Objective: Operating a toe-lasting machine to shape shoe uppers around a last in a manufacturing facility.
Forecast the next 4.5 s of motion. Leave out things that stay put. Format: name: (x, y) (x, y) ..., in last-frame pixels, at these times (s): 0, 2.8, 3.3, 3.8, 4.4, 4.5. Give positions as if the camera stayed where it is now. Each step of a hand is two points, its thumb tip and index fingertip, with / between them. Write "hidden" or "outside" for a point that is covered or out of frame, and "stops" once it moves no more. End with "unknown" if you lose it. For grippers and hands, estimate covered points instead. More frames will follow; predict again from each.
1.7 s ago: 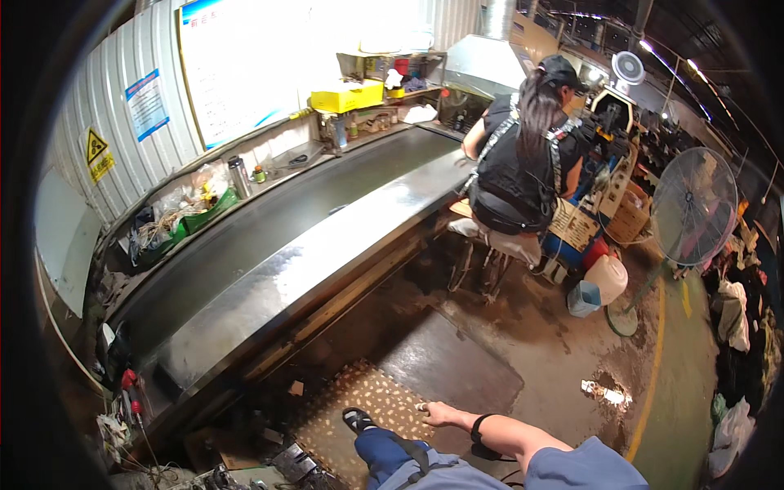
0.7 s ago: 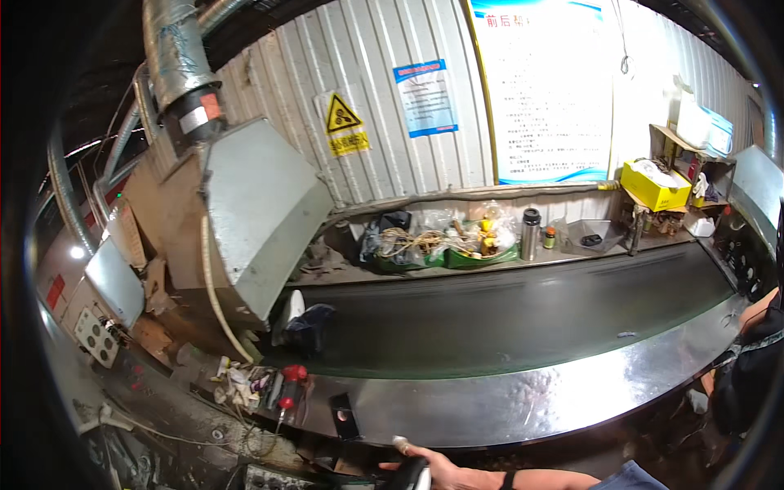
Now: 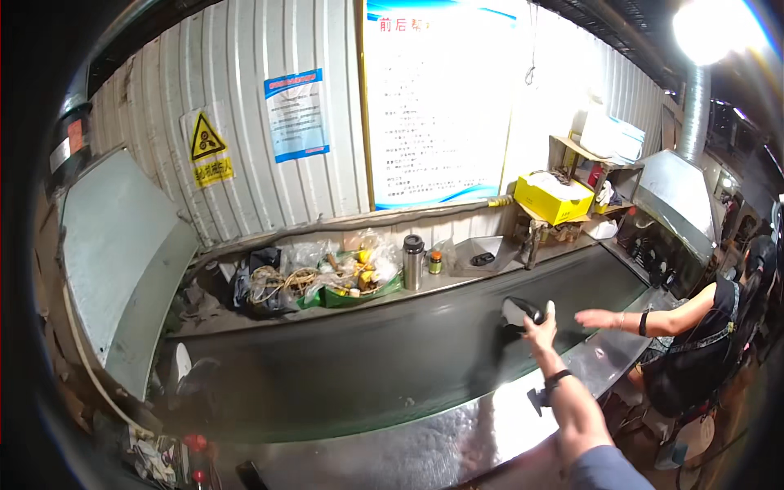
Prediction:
right hand: (528, 320)/(551, 302) outside outside outside outside/(413, 482) outside/(408, 480)

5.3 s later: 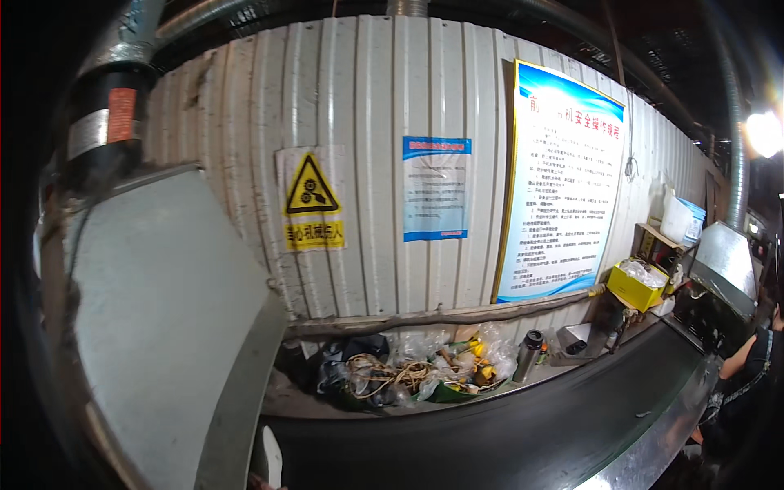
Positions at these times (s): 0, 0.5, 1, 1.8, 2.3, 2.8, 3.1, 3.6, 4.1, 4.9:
green shoe last with white insole: (268, 457) (286, 464) outside hidden hidden hidden hidden hidden hidden hidden
left hand: (274, 479)/(250, 464) outside/(256, 460) outside outside outside outside outside unknown

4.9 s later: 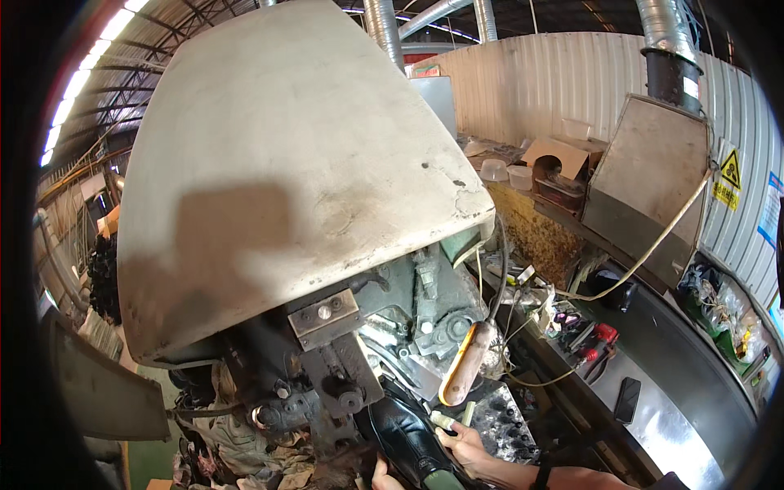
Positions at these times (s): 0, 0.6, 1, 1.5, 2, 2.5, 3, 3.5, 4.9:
green shoe last with white insole: (441, 480) (438, 480) (438, 481) (452, 474) (434, 483) (440, 477) (443, 480) (444, 485) (478, 476)
black leather shoe upper: (404, 435) (402, 435) (405, 440) (414, 433) (408, 448) (411, 446) (414, 448) (416, 451) (413, 438)
left hand: (381, 455)/(397, 443) (375, 454)/(391, 448) (364, 483)/(372, 478) (384, 451)/(405, 439) (377, 455)/(399, 445) (377, 456)/(398, 443) (376, 454)/(391, 445) (377, 451)/(393, 446) (377, 441)/(361, 425)
right hand: (435, 432)/(432, 421) (438, 432)/(443, 421) (482, 426)/(495, 407) (441, 427)/(443, 413) (435, 432)/(435, 418) (435, 433)/(432, 428) (434, 429)/(431, 424) (437, 427)/(434, 424) (444, 438)/(434, 433)

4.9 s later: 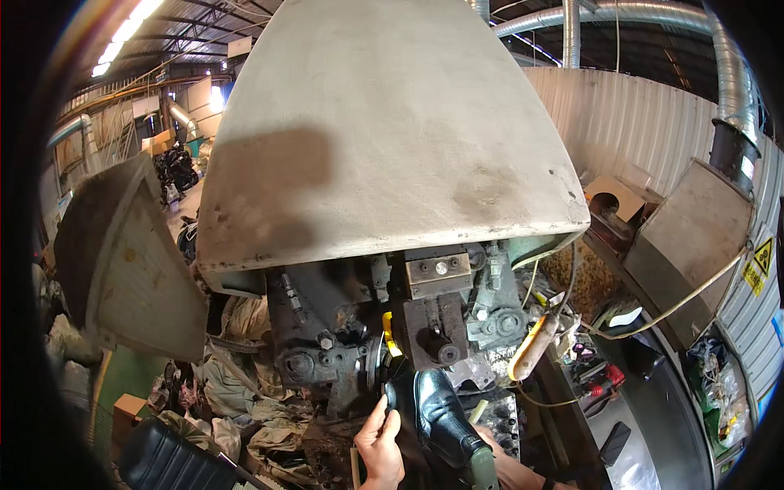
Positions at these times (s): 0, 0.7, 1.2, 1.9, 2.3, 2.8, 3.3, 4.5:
green shoe last with white insole: (483, 468) (444, 473) (438, 467) (446, 466) (443, 471) (443, 471) (443, 471) (424, 458)
left hand: (395, 414)/(383, 395) (391, 435)/(409, 428) (387, 432)/(408, 425) (411, 428)/(414, 418) (323, 480)/(325, 479) outside (341, 476)/(330, 465) (455, 464)/(406, 433)
right hand: (455, 427)/(446, 421) (449, 417)/(444, 413) (445, 417)/(439, 416) (454, 408)/(446, 408) (513, 434)/(528, 427) (517, 439)/(541, 425) (490, 442)/(499, 429) (484, 449)/(487, 442)

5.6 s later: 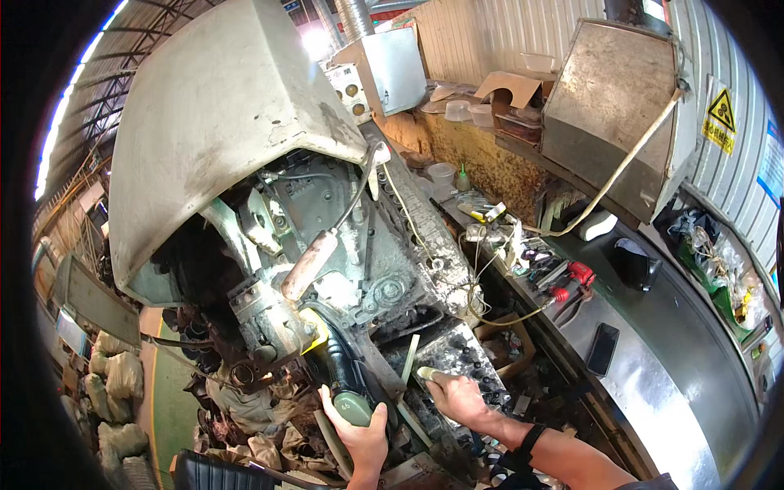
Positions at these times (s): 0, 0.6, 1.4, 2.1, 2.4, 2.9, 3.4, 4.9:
green shoe last with white insole: (352, 408) (353, 408) (368, 409) (487, 485) outside (674, 472) hidden hidden
black leather shoe upper: (343, 363) (338, 367) (322, 382) (403, 449) (509, 458) (707, 441) hidden hidden
green shoe last with white insole: (595, 225) (595, 225) (595, 225) (595, 225) (595, 225) (595, 225) (595, 225) (612, 254)
black leather shoe upper: (635, 265) (635, 265) (635, 265) (635, 265) (635, 265) (635, 265) (635, 265) (677, 399)
left hand: (382, 409)/(325, 388) (383, 409)/(335, 387) (333, 433)/(330, 428) (314, 412)/(358, 399) (463, 421)/(491, 399) (629, 400)/(624, 397) (612, 383)/(604, 380) (599, 279)/(592, 258)
right hand: (430, 385)/(432, 380) (432, 380)/(438, 375) (360, 434)/(387, 382) (505, 436)/(504, 433) (537, 458)/(537, 446) (655, 483)/(668, 464) unknown

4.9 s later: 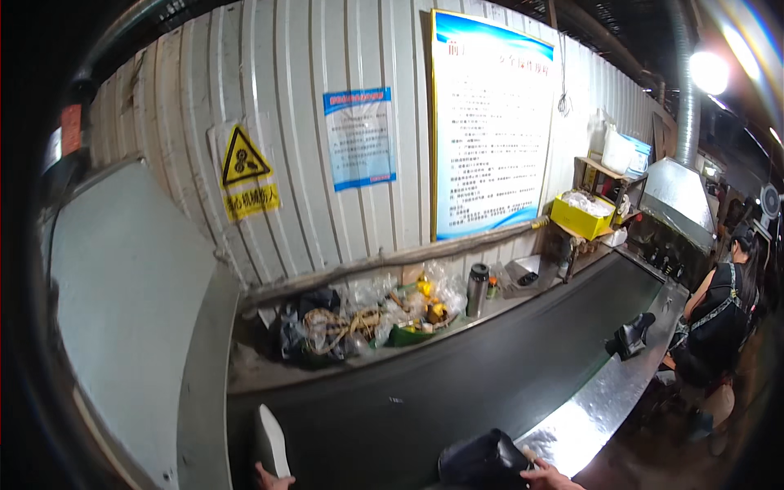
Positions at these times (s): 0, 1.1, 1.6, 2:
green shoe last with white insole: (272, 446) (419, 488) outside outside
black leather shoe upper: (485, 463) outside outside outside
left hand: (292, 476)/(266, 464) outside outside outside
right hand: (527, 456)/(523, 441) outside outside outside

